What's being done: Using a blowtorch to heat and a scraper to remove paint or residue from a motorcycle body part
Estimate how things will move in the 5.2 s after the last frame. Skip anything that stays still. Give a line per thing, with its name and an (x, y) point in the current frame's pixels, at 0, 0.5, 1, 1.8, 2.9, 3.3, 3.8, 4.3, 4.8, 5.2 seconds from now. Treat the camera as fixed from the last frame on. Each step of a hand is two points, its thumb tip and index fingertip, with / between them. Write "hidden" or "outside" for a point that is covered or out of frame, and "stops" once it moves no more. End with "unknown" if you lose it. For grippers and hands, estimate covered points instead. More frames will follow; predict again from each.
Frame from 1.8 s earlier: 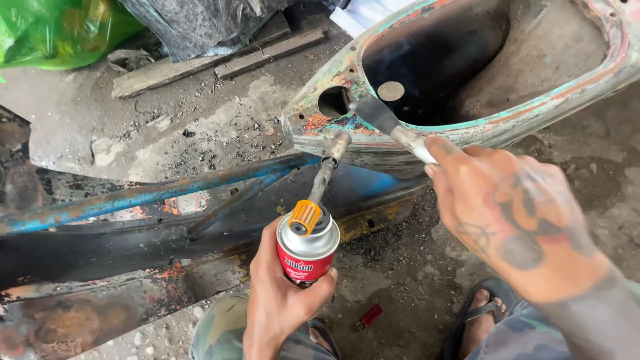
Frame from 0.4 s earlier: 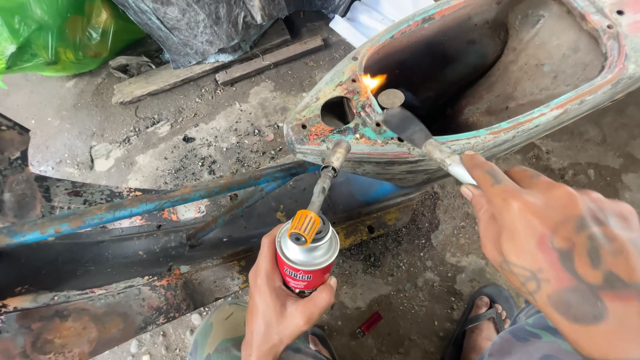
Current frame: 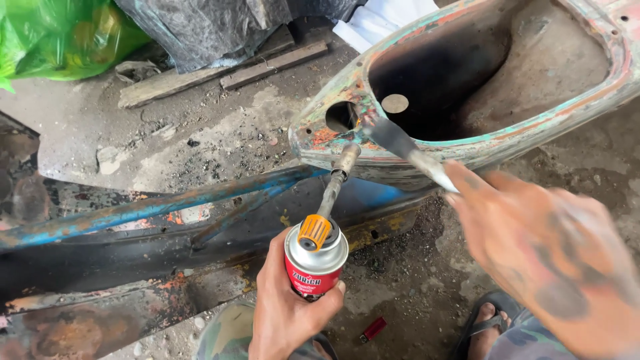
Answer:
red canister blowtorch: (316, 245) (312, 245) (303, 242) (302, 252) (301, 243) (300, 246) (296, 238) (291, 246) stops
metal scraper with pale handle: (417, 158) (412, 124) (502, 105) (429, 159) (413, 176) (412, 170) (379, 174) (417, 176) (413, 175) (412, 179)
left hand: (336, 284)/(308, 227) (331, 285)/(303, 231) (324, 285)/(295, 231) (318, 299)/(294, 243) (318, 287)/(296, 236) (319, 291)/(296, 238) (317, 285)/(292, 233) stops
right hand: (453, 208)/(444, 165) (447, 169)/(443, 137) (520, 148)/(515, 117) (457, 212)/(445, 166) (428, 221)/(425, 174) (431, 211)/(427, 169) (398, 216)/(393, 174) (430, 220)/(431, 175) (420, 224)/(427, 176) (420, 230)/(424, 183)

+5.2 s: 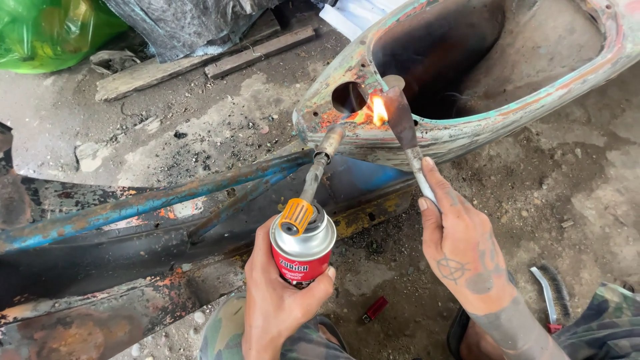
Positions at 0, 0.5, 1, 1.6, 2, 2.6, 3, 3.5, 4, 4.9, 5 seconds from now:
red canister blowtorch: (302, 229) (294, 230) (298, 234) (319, 238) (306, 233) (287, 249) (284, 245) stops
metal scraper with pale handle: (414, 156) (416, 167) (420, 167) (417, 168) (411, 172) (364, 170) (417, 166) (380, 167) (405, 170) (412, 172) (386, 174)
left hand: (328, 270)/(295, 220) (321, 269)/(288, 220) (325, 273)/(293, 224) (338, 278)/(314, 222) (330, 278)/(303, 224) (313, 292)/(287, 240) (309, 286)/(281, 234) stops
right hand: (425, 205)/(426, 159) (427, 218)/(428, 176) (434, 214)/(434, 169) (433, 214)/(432, 172) (421, 218)/(425, 175) (370, 218)/(374, 175) (420, 219)/(428, 173) (401, 215)/(396, 165) (412, 221)/(418, 174) (421, 221)/(423, 172) (400, 225)/(403, 176)

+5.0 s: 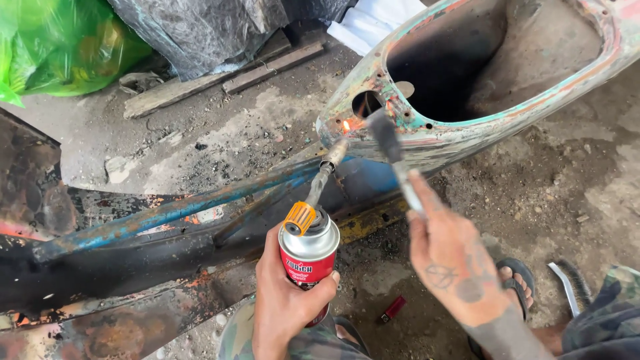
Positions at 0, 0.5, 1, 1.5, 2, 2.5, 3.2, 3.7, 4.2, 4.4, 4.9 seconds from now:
red canister blowtorch: (308, 231) (295, 239) (293, 245) (293, 244) (291, 243) (292, 245) (293, 248) (282, 252) (284, 249) (289, 246) (282, 249)
metal scraper with pale handle: (400, 169) (353, 193) (389, 166) (385, 171) (374, 176) (384, 167) (386, 164) (383, 174) (392, 168) (384, 169) (376, 178)
left hand: (333, 274)/(306, 226) (322, 279)/(293, 234) (320, 279)/(290, 234) (317, 282)/(290, 237) (316, 283)/(288, 238) (318, 285)/(290, 239) (315, 289)/(289, 242) (311, 286)/(282, 243) (314, 286)/(283, 245) (316, 285)/(286, 241) (313, 288)/(282, 246)
right hand: (415, 215)/(416, 170) (376, 235)/(369, 189) (403, 211)/(400, 166) (401, 216)/(397, 170) (392, 220)/(389, 176) (404, 215)/(397, 167) (401, 211)/(397, 163) (399, 214)/(398, 174) (395, 208)/(397, 174) (391, 212)/(397, 177) (384, 220)/(387, 184)

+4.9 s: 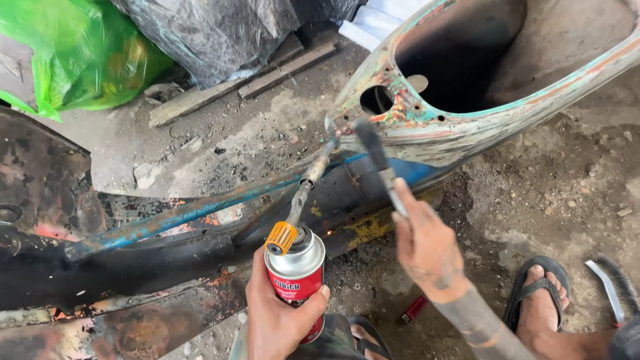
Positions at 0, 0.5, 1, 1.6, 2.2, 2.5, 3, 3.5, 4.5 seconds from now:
red canister blowtorch: (294, 250) (297, 256) (299, 254) (295, 241) (289, 231) (288, 238) (290, 237) (290, 238) (294, 225)
metal scraper with pale handle: (388, 177) (381, 178) (367, 184) (377, 193) (374, 181) (369, 176) (367, 176) (388, 188) (296, 145)
left hand: (325, 288)/(294, 246) (325, 291)/(295, 247) (327, 290)/(296, 247) (318, 277)/(290, 233) (309, 268)/(288, 223) (307, 276)/(286, 228) (310, 278)/(292, 233) (310, 277)/(290, 233) (309, 266)/(292, 223)
right hand: (398, 219)/(399, 183) (392, 218)/(393, 182) (392, 217)/(382, 187) (402, 227)/(386, 198) (391, 220)/(386, 188) (387, 217)/(382, 183) (380, 224)/(376, 187) (413, 227)/(410, 191) (345, 115)/(376, 101)

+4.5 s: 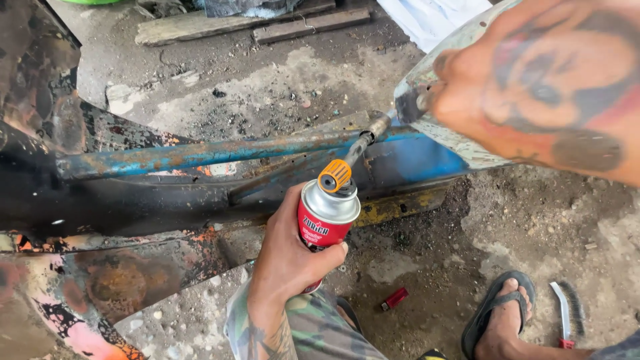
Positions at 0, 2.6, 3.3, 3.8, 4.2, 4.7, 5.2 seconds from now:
red canister blowtorch: (331, 197) (334, 206) (333, 207) (340, 209) (340, 212) (349, 208) (344, 211)
metal scraper with pale handle: (413, 104) (433, 128) (449, 121) (467, 129) (483, 148) (486, 147) (520, 171)
left hand: (342, 245)/(327, 195) (336, 251)/(325, 204) (334, 254)/(324, 205) (339, 258)/(331, 209) (339, 258)/(330, 208) (347, 254)/(338, 206) (354, 257)/(342, 205)
right hand: (519, 81)/(556, 74) (517, 169)/(468, 117) (529, 129)/(518, 137) (553, 152)/(508, 110) (553, 162)/(513, 133) (538, 165)/(547, 158) (588, 199)/(561, 161)

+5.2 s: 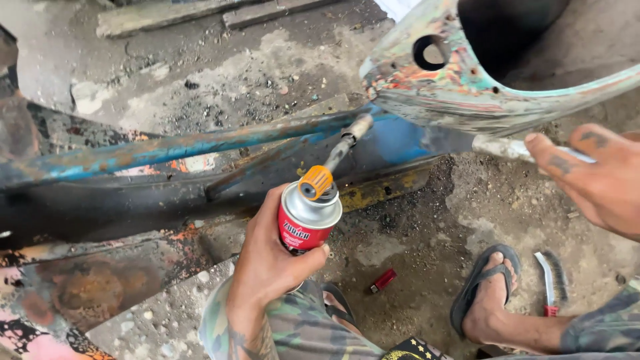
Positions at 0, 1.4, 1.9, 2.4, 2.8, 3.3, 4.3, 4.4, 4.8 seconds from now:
red canister blowtorch: (312, 200) (398, 206) (459, 211) (500, 203) (533, 187) (546, 170) (568, 161) stops
metal scraper with pale handle: (495, 146) outside outside outside outside (617, 181) (577, 164) (574, 163) (571, 160)
left hand: (323, 246)/(310, 193) (408, 243)/(393, 194) (471, 247)/(451, 199) (521, 236)/(486, 192) (558, 223)/(514, 174) (569, 200)/(532, 155) (584, 187)/(563, 144) stops
right hand: (562, 171)/(534, 134) outside unknown

